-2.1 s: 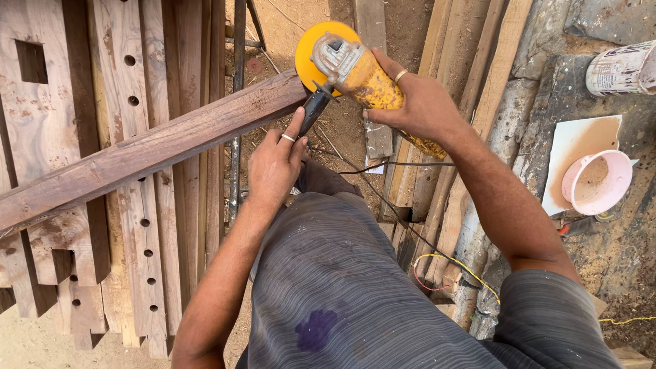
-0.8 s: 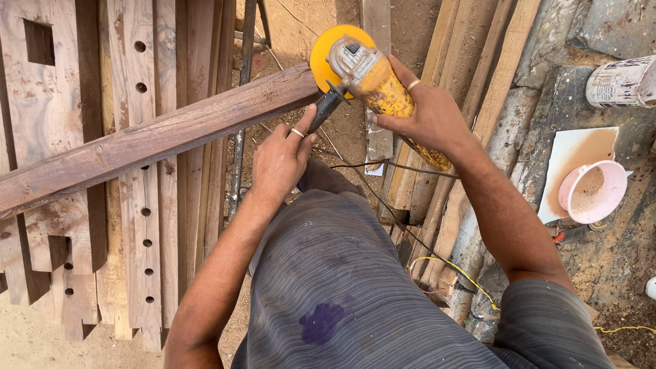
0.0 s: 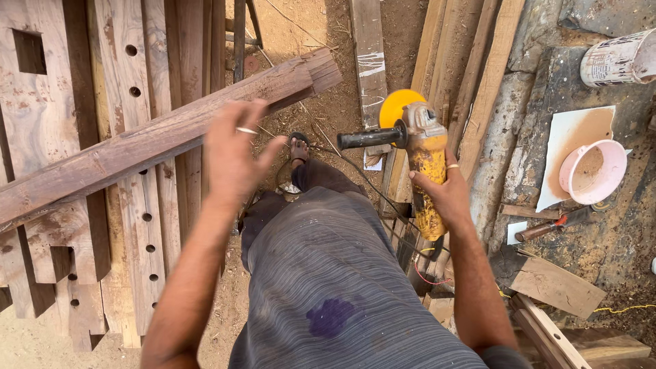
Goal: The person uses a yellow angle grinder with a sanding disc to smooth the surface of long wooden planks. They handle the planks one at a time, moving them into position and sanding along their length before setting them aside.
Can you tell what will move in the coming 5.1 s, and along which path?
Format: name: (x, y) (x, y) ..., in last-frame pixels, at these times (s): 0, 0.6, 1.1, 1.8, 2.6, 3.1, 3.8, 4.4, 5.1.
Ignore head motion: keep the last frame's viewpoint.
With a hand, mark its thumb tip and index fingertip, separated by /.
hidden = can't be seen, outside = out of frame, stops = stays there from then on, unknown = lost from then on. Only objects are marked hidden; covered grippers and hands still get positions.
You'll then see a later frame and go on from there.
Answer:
yellow angle grinder: (425, 151) (439, 157) (440, 167) (449, 186) (390, 146) (384, 109) (397, 149) (387, 123) (393, 145)
long dark wooden plank with drilled holes: (133, 151) (120, 174) (111, 155) (127, 114) (131, 110) stops
left hand: (284, 143)/(263, 103) (226, 171)/(207, 135) (232, 158)/(247, 118) (230, 133)/(260, 80) (326, 184)/(325, 157) (318, 157)/(314, 130) (338, 191)/(340, 161) (328, 167)/(329, 138) (333, 183)/(337, 152)
right hand: (413, 179)/(444, 146) (423, 175)/(444, 160) (422, 181)/(442, 169) (429, 202)/(453, 183) (387, 182)/(411, 121) (381, 143)/(403, 78) (396, 183)/(416, 123) (385, 159)/(409, 99) (389, 179)/(416, 125)

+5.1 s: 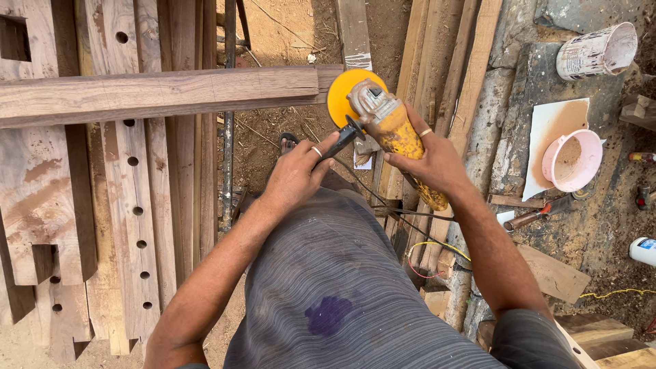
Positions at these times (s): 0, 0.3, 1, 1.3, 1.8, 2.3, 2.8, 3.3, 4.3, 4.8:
yellow angle grinder: (391, 126) (393, 114) (381, 168) (344, 246) (291, 339) outside outside outside outside outside
left hand: (332, 166)/(336, 135) (335, 150)/(337, 121) (329, 199)/(331, 171) (287, 267)/(284, 245) (240, 359)/(232, 346) outside outside outside outside outside
right hand: (388, 160)/(411, 107) (387, 147)/(409, 91) (376, 199)/(402, 148) (338, 268)/(367, 221) (295, 344)/(313, 302) outside/(262, 354) outside outside outside outside

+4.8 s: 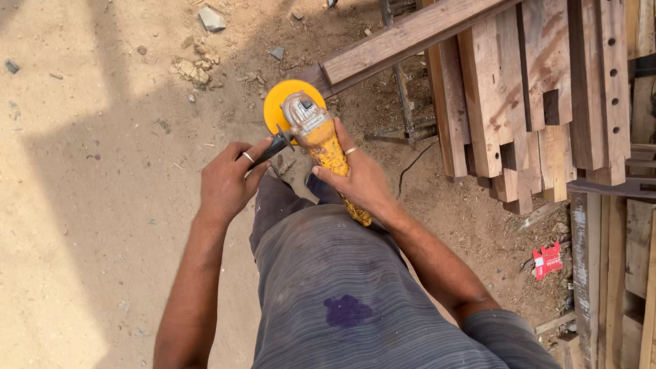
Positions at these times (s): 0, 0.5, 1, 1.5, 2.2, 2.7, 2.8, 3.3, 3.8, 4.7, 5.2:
yellow angle grinder: (320, 138) (308, 109) (305, 104) (305, 104) (305, 101) (311, 156) (326, 164) (419, 226) (445, 233) (441, 237) (413, 224)
long dark wooden plank with drilled holes: (451, 15) (451, 15) (451, 15) (451, 15) (451, 15) (451, 15) (451, 15) (426, 30) (490, 27) (495, 39) (448, 32)
left hand: (270, 165)/(272, 141) (256, 127)/(265, 104) (254, 120)/(266, 96) (254, 119)/(268, 95) (252, 114)/(266, 90) (260, 176)/(273, 150) (270, 171)/(278, 149) (311, 91)/(306, 89) (313, 108)/(308, 75) (329, 123)/(320, 77) (315, 124)/(315, 72)
right hand: (318, 172)/(343, 119) (300, 143)/(337, 97) (298, 136)/(332, 92) (297, 136)/(335, 94) (297, 131)/(336, 89) (306, 193)/(334, 140) (320, 200)/(349, 150) (391, 243)/(438, 230) (416, 244)/(456, 236) (415, 248)/(453, 237) (388, 242)/(418, 223)

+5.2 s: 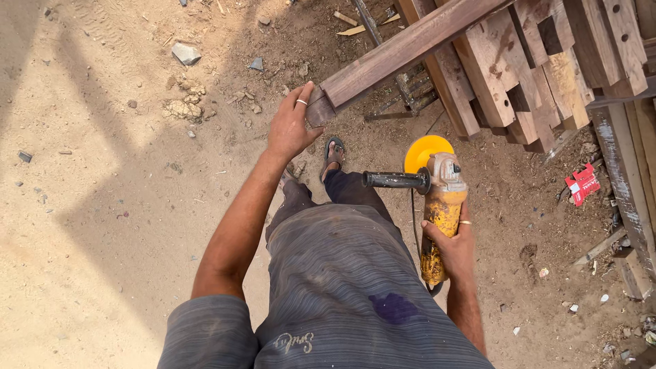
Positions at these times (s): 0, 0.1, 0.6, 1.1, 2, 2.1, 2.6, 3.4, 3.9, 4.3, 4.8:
yellow angle grinder: (444, 200) (430, 196) (337, 167) (319, 138) (320, 139) (325, 146) (314, 173) (486, 231) (613, 337) outside outside
long dark wooden plank with drilled holes: (441, 29) (414, 53) stops
black power cord: (414, 215) (414, 215) (414, 215) (414, 215) (414, 215) (414, 215) (414, 215) (414, 215) (414, 215) (414, 215) (629, 157)
left hand: (321, 131)/(306, 82) (311, 133)/(289, 90) (283, 203)/(262, 178) (263, 162)/(243, 144) (257, 160)/(247, 142) (264, 169)/(254, 150) (256, 200)/(247, 184) (438, 283)/(470, 261) (526, 345)/(560, 359) (594, 348)/(620, 364) (626, 253)/(631, 259)
right hand: (424, 224)/(449, 197) (411, 223)/(441, 190) (338, 204)/(354, 144) (317, 174)/(342, 117) (317, 174)/(343, 119) (324, 184)/(349, 130) (315, 207)/(333, 150) (466, 250)/(480, 232) (599, 337)/(583, 324) outside/(649, 347) outside

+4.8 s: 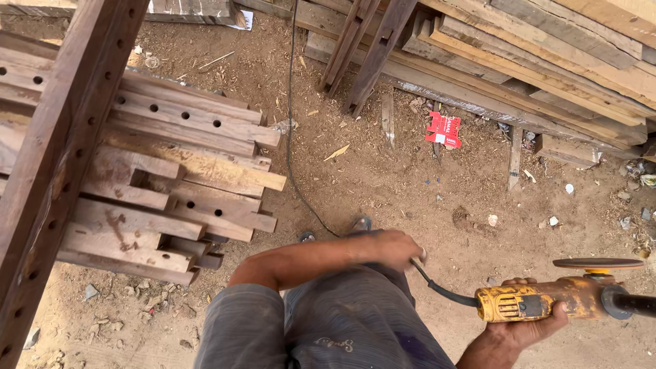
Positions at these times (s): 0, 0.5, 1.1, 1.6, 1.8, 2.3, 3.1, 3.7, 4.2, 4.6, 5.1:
yellow angle grinder: (566, 297) (545, 128) outside outside outside outside outside outside outside stops
black power cord: (308, 205) (304, 51) (300, 46) stops
left hand: (406, 266)/(420, 263) (283, 23)/(284, 22) (247, 46)/(233, 42) (223, 11)/(214, 13) outside outside outside outside outside outside outside
right hand: (559, 309)/(550, 282) (558, 122)/(530, 117) outside outside outside outside outside outside outside outside outside

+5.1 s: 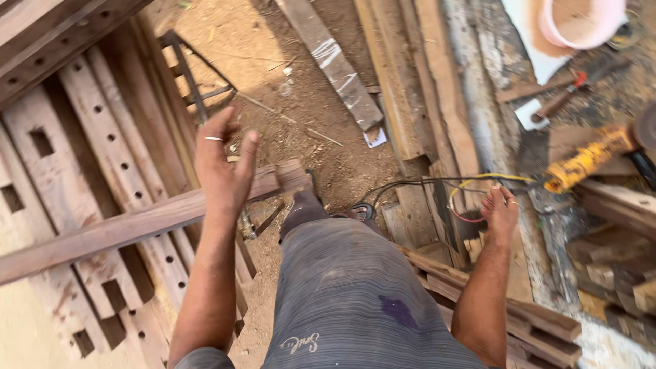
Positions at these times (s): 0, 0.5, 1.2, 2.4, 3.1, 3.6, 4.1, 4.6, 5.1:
long dark wooden plank with drilled holes: (102, 234) (17, 240) (42, 299) (69, 286) (65, 293) (106, 296) (264, 293) outside outside
left hand: (253, 138)/(230, 114) (47, 240)/(15, 289) (113, 240)/(84, 272) (82, 256)/(108, 249) (74, 246)/(97, 220) (93, 233)/(115, 201) (237, 202)/(256, 191) (397, 289)/(414, 290) outside
right hand: (494, 188)/(499, 187) (307, 155)/(311, 145) (367, 205)/(363, 201) (404, 266)/(401, 270) (392, 278)/(391, 278) (404, 313)/(398, 313) outside outside outside

